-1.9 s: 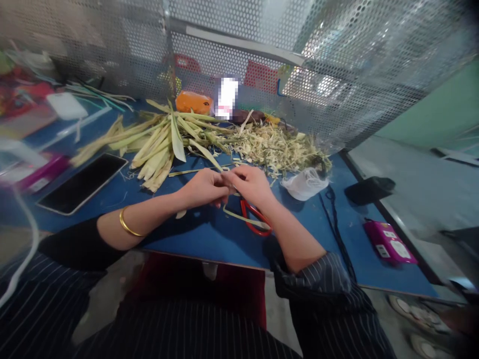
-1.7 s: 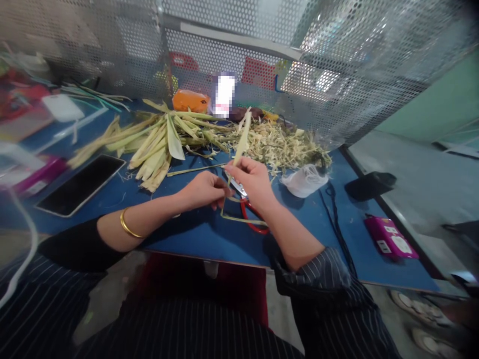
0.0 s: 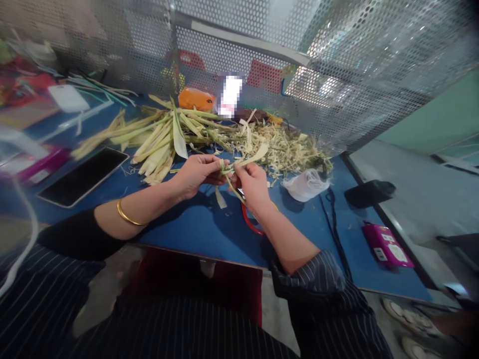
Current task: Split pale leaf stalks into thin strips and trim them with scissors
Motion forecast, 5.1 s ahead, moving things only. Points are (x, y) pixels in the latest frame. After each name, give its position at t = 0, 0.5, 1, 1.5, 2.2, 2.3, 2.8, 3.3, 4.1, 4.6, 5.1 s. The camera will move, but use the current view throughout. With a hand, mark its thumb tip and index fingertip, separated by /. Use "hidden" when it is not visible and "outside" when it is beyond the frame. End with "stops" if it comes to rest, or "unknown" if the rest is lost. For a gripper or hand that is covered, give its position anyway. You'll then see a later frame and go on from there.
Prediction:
knotted pale leaf strips: (225, 168) (229, 169) (215, 166) (230, 170) (226, 164) (226, 164) (225, 161) (226, 163) (229, 169) (234, 181) (237, 191)
left hand: (233, 163)/(227, 170) (233, 172)/(234, 168) (226, 160)/(224, 159) (233, 175)/(236, 175) (229, 169)/(231, 167) (229, 168)/(230, 167) (229, 163)/(226, 166) (228, 165)/(224, 165) (229, 172)/(229, 171) (232, 187)/(233, 189) (235, 197)/(236, 201)
right hand: (233, 163)/(235, 171) (236, 164)/(237, 171) (223, 182)/(214, 177) (236, 165)/(236, 170) (231, 167)/(234, 174) (229, 169)/(233, 172) (244, 170)/(234, 167) (252, 151)/(247, 161) (235, 169)/(238, 180) (234, 167)/(238, 172) (259, 149)/(256, 159)

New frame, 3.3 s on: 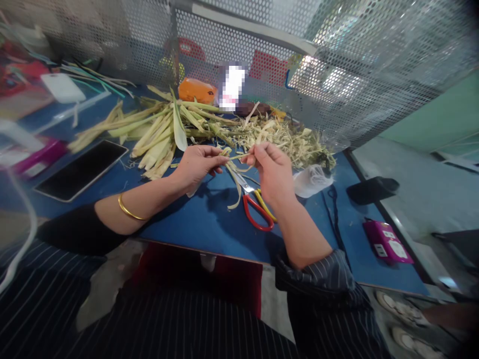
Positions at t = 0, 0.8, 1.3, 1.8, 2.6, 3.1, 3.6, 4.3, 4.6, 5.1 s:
knotted pale leaf strips: (228, 158) (232, 164) (237, 177) (239, 187) (235, 173) (231, 168) (222, 168) (223, 156) (224, 155) (226, 160)
left hand: (231, 160)/(227, 160) (232, 167)/(231, 166) (234, 182)/(236, 184) (238, 193)/(239, 197) (238, 177)/(235, 178) (236, 168)/(232, 170) (234, 160)/(232, 162) (227, 152)/(225, 156) (226, 148)/(225, 157) (232, 158)/(224, 163)
right hand: (257, 145)/(251, 155) (238, 164)/(241, 175) (237, 161)/(241, 167) (263, 143)/(260, 154) (265, 142)/(261, 152) (247, 154)/(246, 166) (218, 174)/(222, 187) (224, 178)/(226, 179) (236, 162)/(236, 164) (239, 157)/(237, 166)

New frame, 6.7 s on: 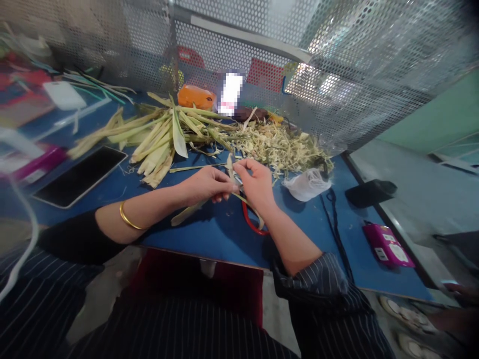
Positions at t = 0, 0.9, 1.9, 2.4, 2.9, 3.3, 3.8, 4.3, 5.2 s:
knotted pale leaf strips: (233, 182) (223, 170) (226, 168) (232, 177) (232, 183) (225, 168) (231, 174) (226, 164) (226, 162)
left hand: (239, 186)/(231, 194) (230, 166)/(229, 160) (230, 159)/(222, 175) (234, 176)/(229, 183) (238, 188)/(229, 198) (231, 159)/(229, 176) (236, 175)/(232, 183) (230, 164)/(227, 167) (230, 160)/(230, 157)
right hand: (236, 164)/(236, 169) (221, 179)/(229, 191) (236, 160)/(231, 171) (239, 159)/(241, 170) (230, 169)/(234, 174) (254, 148)/(247, 168) (237, 162)/(240, 171) (233, 171)/(233, 177) (237, 164)/(236, 159)

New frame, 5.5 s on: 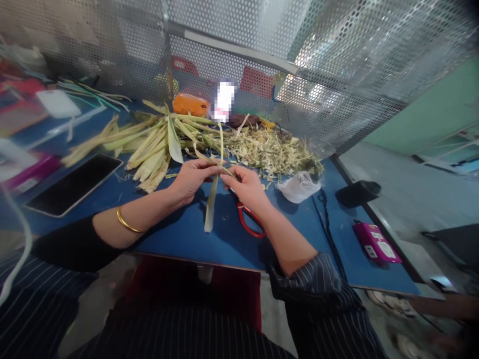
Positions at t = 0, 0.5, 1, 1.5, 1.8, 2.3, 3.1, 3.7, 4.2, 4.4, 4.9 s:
knotted pale leaf strips: (221, 169) (228, 171) (228, 176) (227, 182) (224, 175) (223, 174) (216, 167) (217, 167) (214, 165) (225, 187) (224, 186)
left hand: (224, 168)/(224, 166) (225, 168)/(224, 169) (226, 171)/(224, 177) (230, 176)/(226, 182) (226, 168)/(222, 171) (227, 170)/(222, 174) (217, 157)/(219, 159) (217, 157)/(214, 163) (215, 158)/(213, 163) (232, 185)/(229, 189) (227, 195)/(227, 197)
right hand: (222, 175)/(224, 181) (224, 175)/(232, 182) (228, 181)/(237, 187) (228, 187)/(235, 193) (226, 181)/(234, 190) (230, 173)/(235, 182) (223, 178)/(228, 186) (224, 182)/(221, 192) (247, 177)/(249, 195) (270, 146)/(258, 160) (221, 180)/(220, 183)

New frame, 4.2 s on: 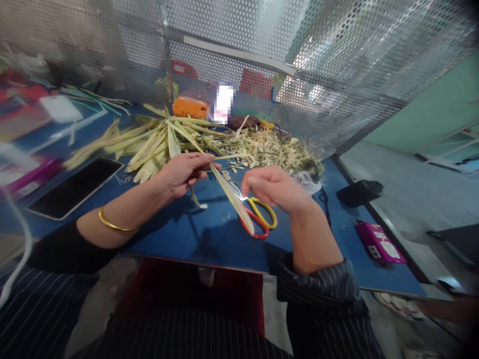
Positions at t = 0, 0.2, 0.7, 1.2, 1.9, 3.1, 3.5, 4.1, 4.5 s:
knotted pale leaf strips: (214, 166) (224, 188) (224, 187) (211, 175) (222, 176) (214, 170) (223, 173) (224, 173) (218, 169)
left hand: (215, 159)/(213, 164) (232, 186)/(229, 190) (227, 196)/(228, 198) (214, 169)/(218, 168) (227, 170)/(226, 176) (221, 170)/(216, 169) (225, 178)/(226, 177) (227, 176)/(224, 178) (224, 168)/(220, 169)
right hand: (247, 177)/(249, 195) (269, 146)/(258, 160) (221, 181)/(220, 184) (211, 198)/(209, 196) (231, 173)/(231, 176) (224, 187)/(210, 184) (229, 173)/(228, 176) (232, 168)/(235, 171) (221, 181)/(222, 187)

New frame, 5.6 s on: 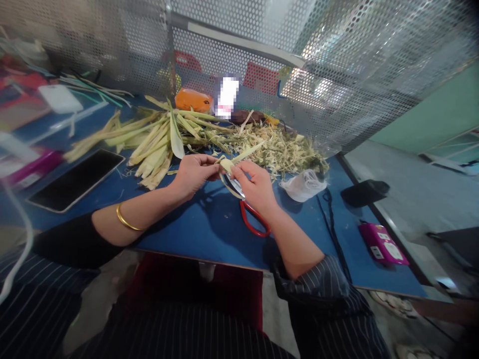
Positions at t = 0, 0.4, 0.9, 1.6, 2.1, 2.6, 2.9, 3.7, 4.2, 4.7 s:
knotted pale leaf strips: (226, 166) (227, 166) (227, 169) (238, 195) (238, 196) (234, 196) (224, 176) (224, 171) stops
left hand: (225, 167)/(223, 168) (229, 170)/(224, 169) (228, 175)/(225, 174) (233, 199)/(234, 204) (236, 204)/(232, 210) (238, 203)/(231, 210) (235, 177)/(229, 185) (229, 169)/(226, 174) (226, 164)/(224, 169) (226, 161)/(224, 168)
right hand: (233, 167)/(233, 180) (232, 169)/(235, 182) (232, 172)/(234, 180) (238, 166)/(242, 173) (259, 149)/(258, 160) (245, 159)/(241, 159) (238, 169)/(238, 170) (215, 189)/(210, 186) (214, 196)/(214, 199) (233, 171)/(234, 175)

